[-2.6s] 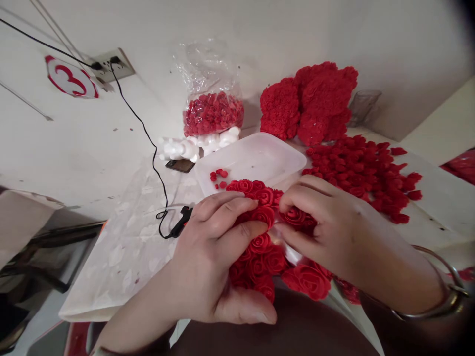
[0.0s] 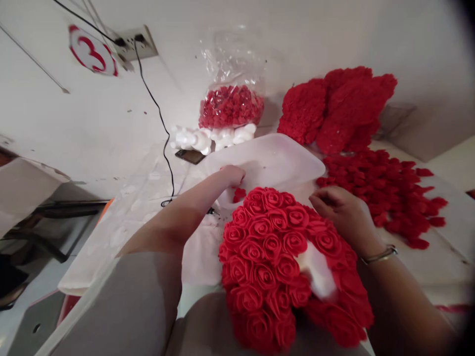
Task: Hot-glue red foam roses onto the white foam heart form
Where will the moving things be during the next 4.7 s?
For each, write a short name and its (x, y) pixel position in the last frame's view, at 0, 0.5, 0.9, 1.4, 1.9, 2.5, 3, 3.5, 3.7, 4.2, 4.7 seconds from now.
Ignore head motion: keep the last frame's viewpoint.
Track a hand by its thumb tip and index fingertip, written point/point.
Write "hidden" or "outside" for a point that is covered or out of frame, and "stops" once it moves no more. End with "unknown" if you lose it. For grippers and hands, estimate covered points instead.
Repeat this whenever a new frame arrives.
black hot glue gun: (212, 211) (212, 211) (212, 211) (203, 210) (195, 210) (199, 210) (208, 199) (234, 170) (245, 174) stops
red foam rose: hidden (240, 183) (261, 152) (318, 177) (348, 188) (335, 194) (349, 194) (347, 207) (349, 210) (342, 210) (339, 210)
left hand: (242, 188)/(241, 182) (245, 182)/(244, 174) (267, 137)/(264, 131) (316, 147)/(290, 127) (193, 219)/(186, 212) (199, 223)/(191, 217) unknown
right hand: (311, 198)/(313, 204) (318, 199)/(319, 204) (340, 190)/(337, 183) (306, 185)/(312, 174) (331, 199)/(333, 176) (324, 202)/(332, 185) (334, 201)/(347, 187) (330, 214)/(347, 198) (334, 216)/(350, 201) (328, 216)/(346, 202) (327, 216)/(343, 201)

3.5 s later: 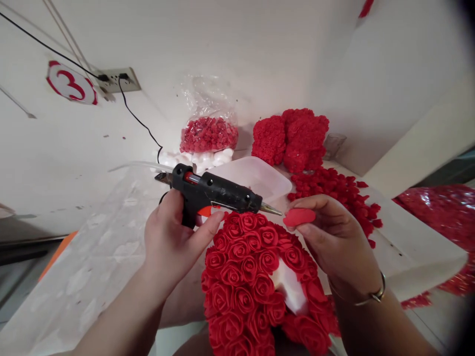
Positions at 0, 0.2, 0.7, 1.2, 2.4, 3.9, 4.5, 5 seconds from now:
rose-covered white foam form: (261, 282) (261, 282) (261, 282) (261, 282) (261, 282) (270, 275) (271, 276) (269, 270)
black hot glue gun: (212, 193) (221, 196) (220, 198) (222, 198) (167, 218) (190, 233) stops
red foam rose: (299, 218) (300, 220) (296, 220) (294, 220) (324, 270) (293, 261) (281, 249) (278, 248)
left hand: (217, 211)/(193, 211) (222, 211)/(196, 216) (213, 212)/(198, 219) (211, 212)/(197, 218) (169, 231)/(156, 230) outside/(268, 259) outside/(271, 259) outside/(267, 255)
right hand: (290, 224)/(298, 210) (292, 226)/(299, 213) (288, 226)/(297, 213) (287, 226)/(295, 212) (318, 270)/(322, 262) (295, 266)/(294, 261) (289, 257)/(279, 248) (287, 257)/(277, 233)

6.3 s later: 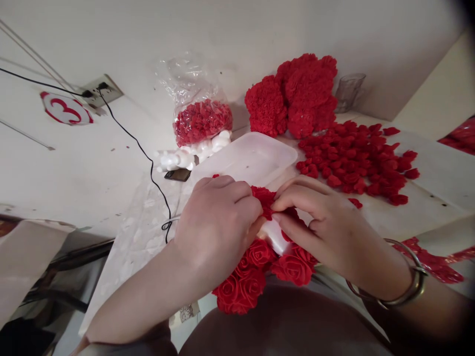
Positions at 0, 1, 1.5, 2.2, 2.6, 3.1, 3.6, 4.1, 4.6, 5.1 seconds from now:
rose-covered white foam form: (260, 247) (255, 244) (249, 240) (250, 239) (251, 242) (250, 240) (252, 240) (261, 259) stops
red foam rose: (267, 211) (264, 210) (256, 210) (256, 209) (259, 211) (257, 209) (255, 212) (259, 220) hidden hidden
left hand: (260, 215)/(252, 220) (255, 207)/(254, 214) (243, 203)/(248, 199) (246, 203)/(250, 205) (246, 210)/(246, 220) (246, 205)/(248, 212) (255, 306)/(256, 214) (162, 211)/(191, 178) (224, 185)/(223, 180) (234, 176)/(231, 174)
right hand: (281, 211)/(277, 218) (277, 209)/(274, 216) (276, 209)/(271, 212) (277, 211)/(269, 211) (275, 211)/(269, 213) (274, 209)/(270, 212) (274, 208)/(270, 210) (312, 202)/(288, 194) (307, 175)/(289, 182) (290, 181)/(287, 186)

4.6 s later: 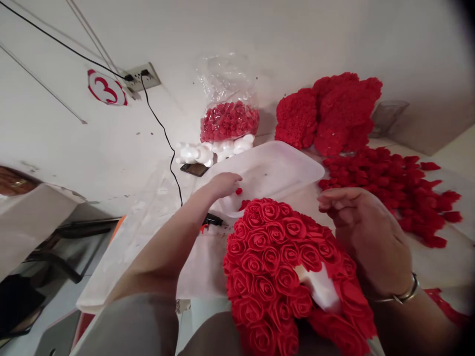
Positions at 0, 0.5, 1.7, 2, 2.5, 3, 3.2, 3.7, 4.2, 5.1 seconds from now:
black hot glue gun: (212, 221) (212, 221) (206, 220) (207, 220) (190, 215) (219, 170) (242, 168) (244, 171) (245, 172) (202, 170)
red foam rose: hidden (245, 177) (324, 179) (323, 183) (324, 187) (323, 199) (328, 204) (325, 207) (326, 207) (360, 204)
left hand: (242, 186)/(241, 181) (254, 180)/(251, 177) (205, 224)/(196, 218) (206, 227)/(196, 223) (192, 223)/(187, 225) (223, 187)/(202, 186) (240, 186)/(218, 188) (236, 188)/(219, 191) (234, 190)/(218, 193) (212, 184)/(197, 180)
right hand: (353, 193)/(329, 197) (327, 196)/(321, 201) (315, 183)/(318, 171) (315, 186)/(322, 176) (317, 190)/(322, 181) (313, 204)/(322, 190) (319, 210)/(328, 195) (317, 213)/(327, 199) (315, 212)/(327, 202) (348, 206)/(364, 197)

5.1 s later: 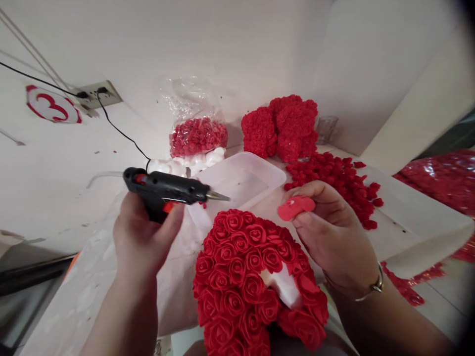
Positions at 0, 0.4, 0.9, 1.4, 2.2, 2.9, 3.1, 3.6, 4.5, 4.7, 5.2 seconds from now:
rose-covered white foam form: (254, 279) (254, 279) (254, 279) (251, 271) (252, 266) (247, 251) stops
black hot glue gun: (165, 191) (162, 220) (176, 235) (167, 242) stops
red foam rose: (296, 208) (324, 268) (286, 291) (272, 277) (261, 270) (250, 266) hidden hidden hidden hidden hidden
left hand: (177, 204)/(160, 201) (166, 231)/(156, 237) (179, 241)/(168, 238) outside/(255, 325) outside/(249, 303) outside/(248, 256) outside/(246, 255) outside/(247, 250) (275, 351)/(248, 251) outside/(250, 249) (285, 349)/(252, 255)
right hand: (289, 210)/(297, 202) (312, 268)/(320, 257) (291, 284)/(284, 289) (282, 274)/(270, 280) (272, 273)/(257, 267) (271, 245)/(266, 234) (285, 267)/(276, 225) (275, 263)/(264, 233) (271, 265)/(265, 238) (271, 265)/(263, 233) (271, 258)/(263, 226)

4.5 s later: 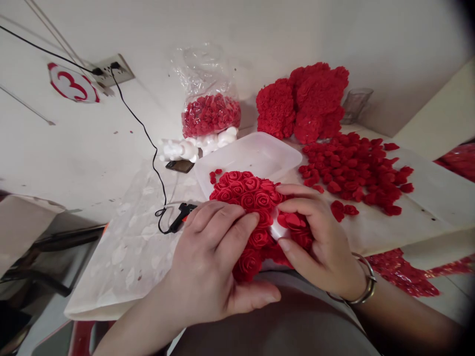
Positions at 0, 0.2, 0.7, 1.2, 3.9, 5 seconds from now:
rose-covered white foam form: (260, 223) (259, 224) (259, 224) (259, 223) (269, 247) (269, 247)
left hand: (282, 302)/(260, 219) (281, 309)/(262, 217) (292, 302)/(263, 224) (281, 291)/(261, 220) unknown
right hand: (282, 235)/(278, 209) (282, 235)/(276, 203) (282, 230)/(276, 198) (294, 213)/(276, 188) (261, 191)/(258, 182) (267, 181)/(267, 173)

